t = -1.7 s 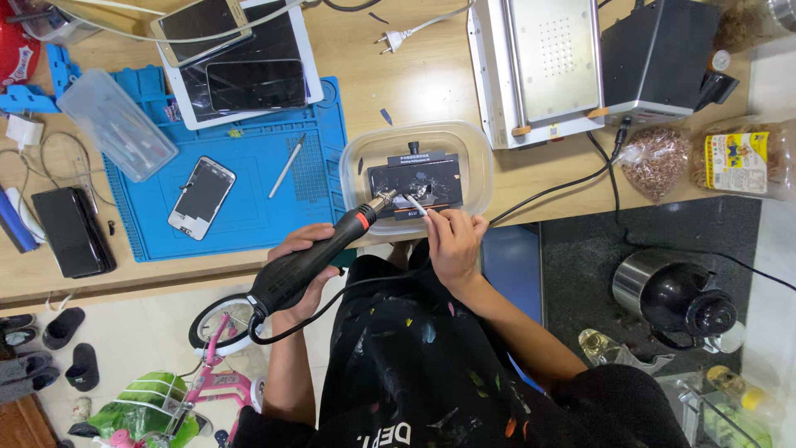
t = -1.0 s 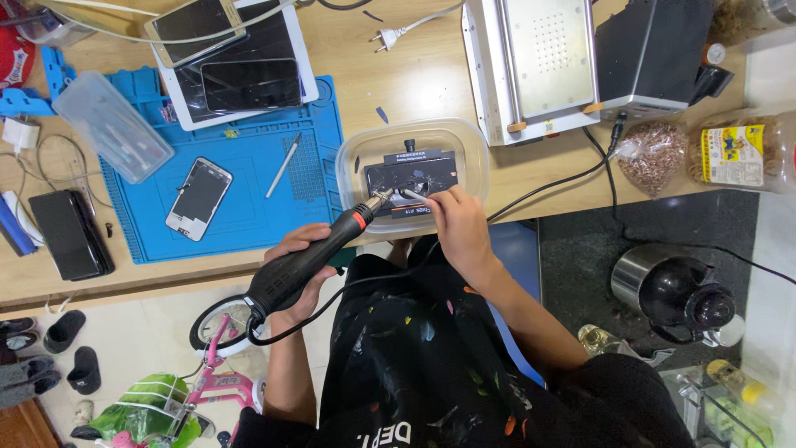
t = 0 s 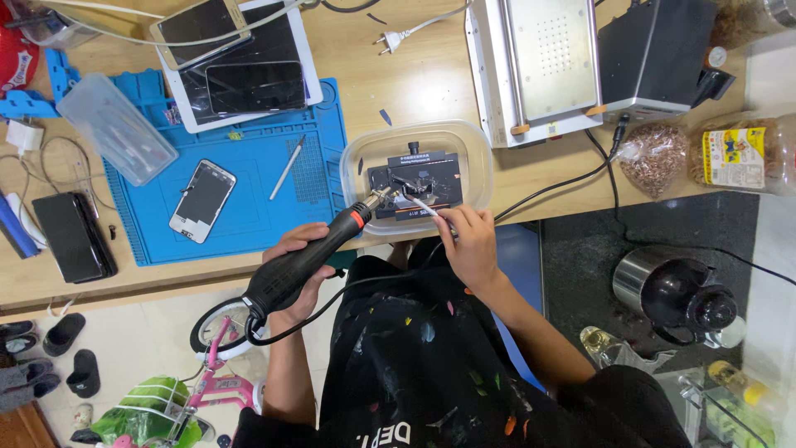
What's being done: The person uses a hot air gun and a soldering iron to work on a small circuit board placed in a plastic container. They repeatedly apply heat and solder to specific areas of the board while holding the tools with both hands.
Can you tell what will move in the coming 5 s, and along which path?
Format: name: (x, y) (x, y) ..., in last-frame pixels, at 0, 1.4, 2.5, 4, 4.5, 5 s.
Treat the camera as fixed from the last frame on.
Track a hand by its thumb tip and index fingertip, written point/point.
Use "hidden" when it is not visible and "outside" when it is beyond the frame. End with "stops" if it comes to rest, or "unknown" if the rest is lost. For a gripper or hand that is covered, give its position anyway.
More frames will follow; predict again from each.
black hot air gun with red ring: (310, 259) (313, 255) (315, 257) (290, 248) (285, 250) (259, 257)
thin silver craft knife: (430, 213) (418, 208) (413, 207) (450, 182) (445, 188) (416, 161)
left hand: (337, 269)/(303, 243) (339, 266)/(305, 241) (344, 264)/(310, 240) (316, 254)/(275, 237) (311, 261)/(272, 240) (282, 263)/(240, 252)
right hand: (437, 220)/(439, 216) (425, 223)/(425, 210) (417, 216)/(419, 209) (453, 190)/(453, 183) (451, 192)/(453, 186) (403, 183)/(423, 171)

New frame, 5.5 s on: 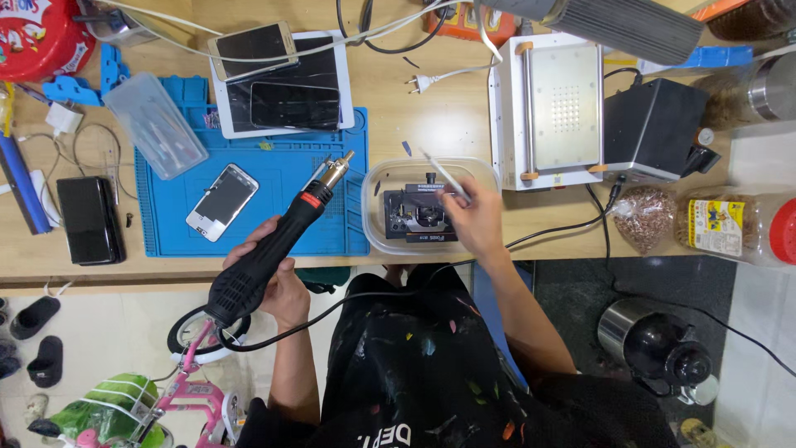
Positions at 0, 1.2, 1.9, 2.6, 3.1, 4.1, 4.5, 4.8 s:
black hot air gun with red ring: (275, 248) (311, 250) (319, 258) (306, 262) stops
thin silver craft knife: (448, 178) hidden (483, 236) (439, 239) (439, 236) (441, 239) (446, 236) (446, 224)
left hand: (291, 255)/(252, 245) (333, 264)/(295, 242) (341, 274)/(305, 247) (326, 277)/(289, 253) stops
right hand: (440, 193)/(443, 192) (461, 241)/(474, 238) (510, 253)/(514, 250) (458, 254)/(461, 253) (460, 247)/(461, 248) (461, 256)/(462, 259) (468, 251)/(468, 254) (465, 243)/(465, 243)

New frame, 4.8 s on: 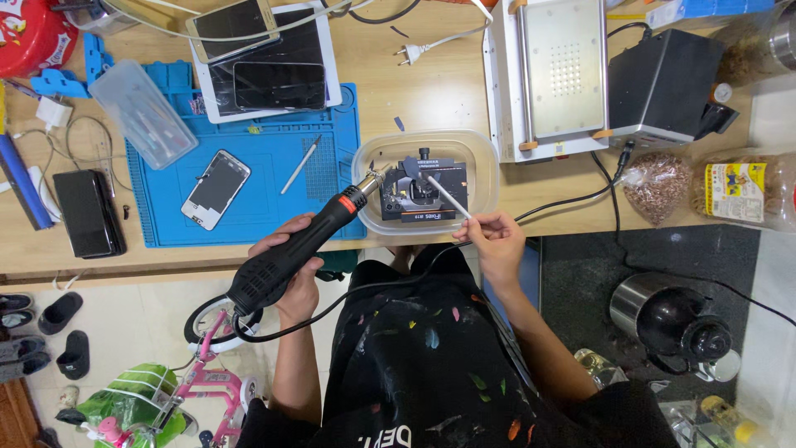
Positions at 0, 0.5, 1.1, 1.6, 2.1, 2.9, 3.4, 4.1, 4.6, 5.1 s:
black hot air gun with red ring: (301, 245) (302, 245) (301, 248) (306, 249) (310, 248) (319, 247) stops
thin silver craft knife: (450, 199) (455, 206) (437, 199) (428, 206) (433, 202) (435, 206) (431, 206) (429, 207) (430, 208) (443, 201)
left hand: (324, 261)/(284, 237) (324, 261)/(284, 238) (325, 261)/(286, 239) (331, 261)/(293, 239) (336, 260)/(299, 238) (345, 257)/(309, 234) (347, 254)/(314, 229) stops
right hand: (471, 219)/(471, 219) (484, 219)/(477, 206) (452, 208)/(455, 199) (439, 219)/(446, 218) (440, 209)/(447, 208) (444, 215)/(451, 217) (439, 215)/(447, 219) (437, 222)/(448, 229) (438, 223)/(447, 228) (454, 216)/(460, 217)

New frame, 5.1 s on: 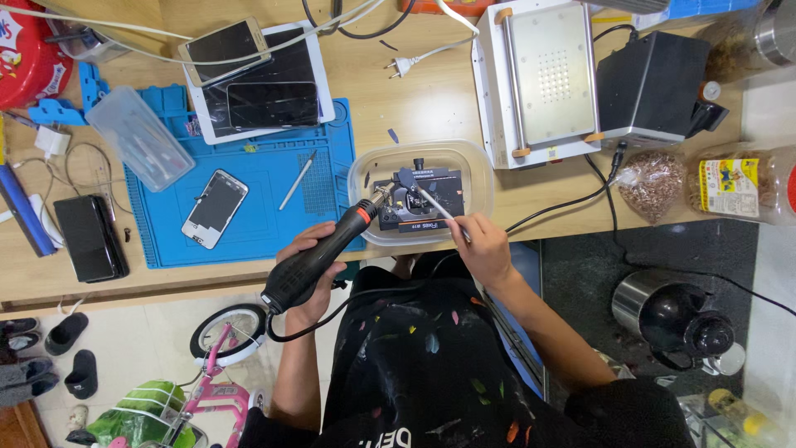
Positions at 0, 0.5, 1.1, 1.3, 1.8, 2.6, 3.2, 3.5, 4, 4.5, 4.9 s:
thin silver craft knife: (439, 208) (445, 210) (443, 209) (457, 215) (469, 208) (458, 201) stops
right hand: (450, 222)/(456, 223) (459, 221)/(461, 218) (455, 218)/(459, 215) (469, 221)/(474, 220) (484, 215)/(486, 206) (477, 202)/(472, 199) (476, 202)/(473, 200) (469, 199)/(464, 196) (477, 201)/(473, 200) stops

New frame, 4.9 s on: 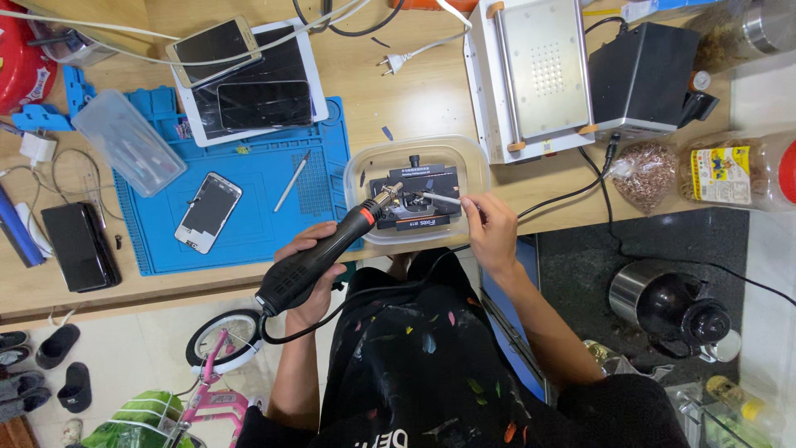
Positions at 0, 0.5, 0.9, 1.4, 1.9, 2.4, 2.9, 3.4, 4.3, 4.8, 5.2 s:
black hot air gun with red ring: (321, 254) (320, 253) (320, 254) (320, 255) (318, 255) (318, 256) (317, 256) (318, 256) (303, 257) stops
thin silver craft knife: (448, 200) (439, 211) (447, 199) (438, 206) (443, 212) (449, 203) (454, 202) (450, 203) (430, 202) stops
left hand: (347, 267)/(313, 242) (346, 268)/(312, 243) (347, 267)/(311, 244) (346, 268)/(312, 243) (345, 267)/(309, 244) (345, 270)/(309, 245) (343, 271)/(307, 246) (343, 270)/(309, 245) (328, 270)/(289, 249) (332, 267)/(294, 247) (333, 269)/(297, 248)
right hand: (467, 200)/(464, 197) (455, 216)/(456, 216) (466, 207)/(465, 205) (456, 215)/(456, 213) (460, 217)/(460, 215) (466, 210)/(466, 208) (472, 210)/(473, 207) (467, 210)/(467, 206) (443, 206)/(444, 202) (433, 216)/(438, 211) (436, 209)/(438, 208)

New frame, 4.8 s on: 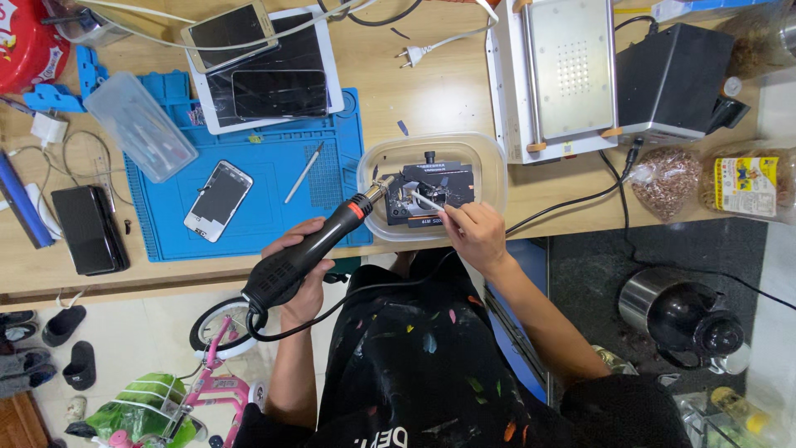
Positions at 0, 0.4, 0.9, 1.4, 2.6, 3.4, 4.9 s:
thin silver craft knife: (432, 204) (435, 204) (441, 204) (434, 204) (427, 203) (451, 190) (455, 182)
right hand: (440, 214)/(445, 209) (443, 206)/(445, 206) (453, 210)/(457, 211) (442, 213)/(447, 212) (441, 221)/(440, 208) (464, 203)/(463, 197) (483, 190)/(473, 176)

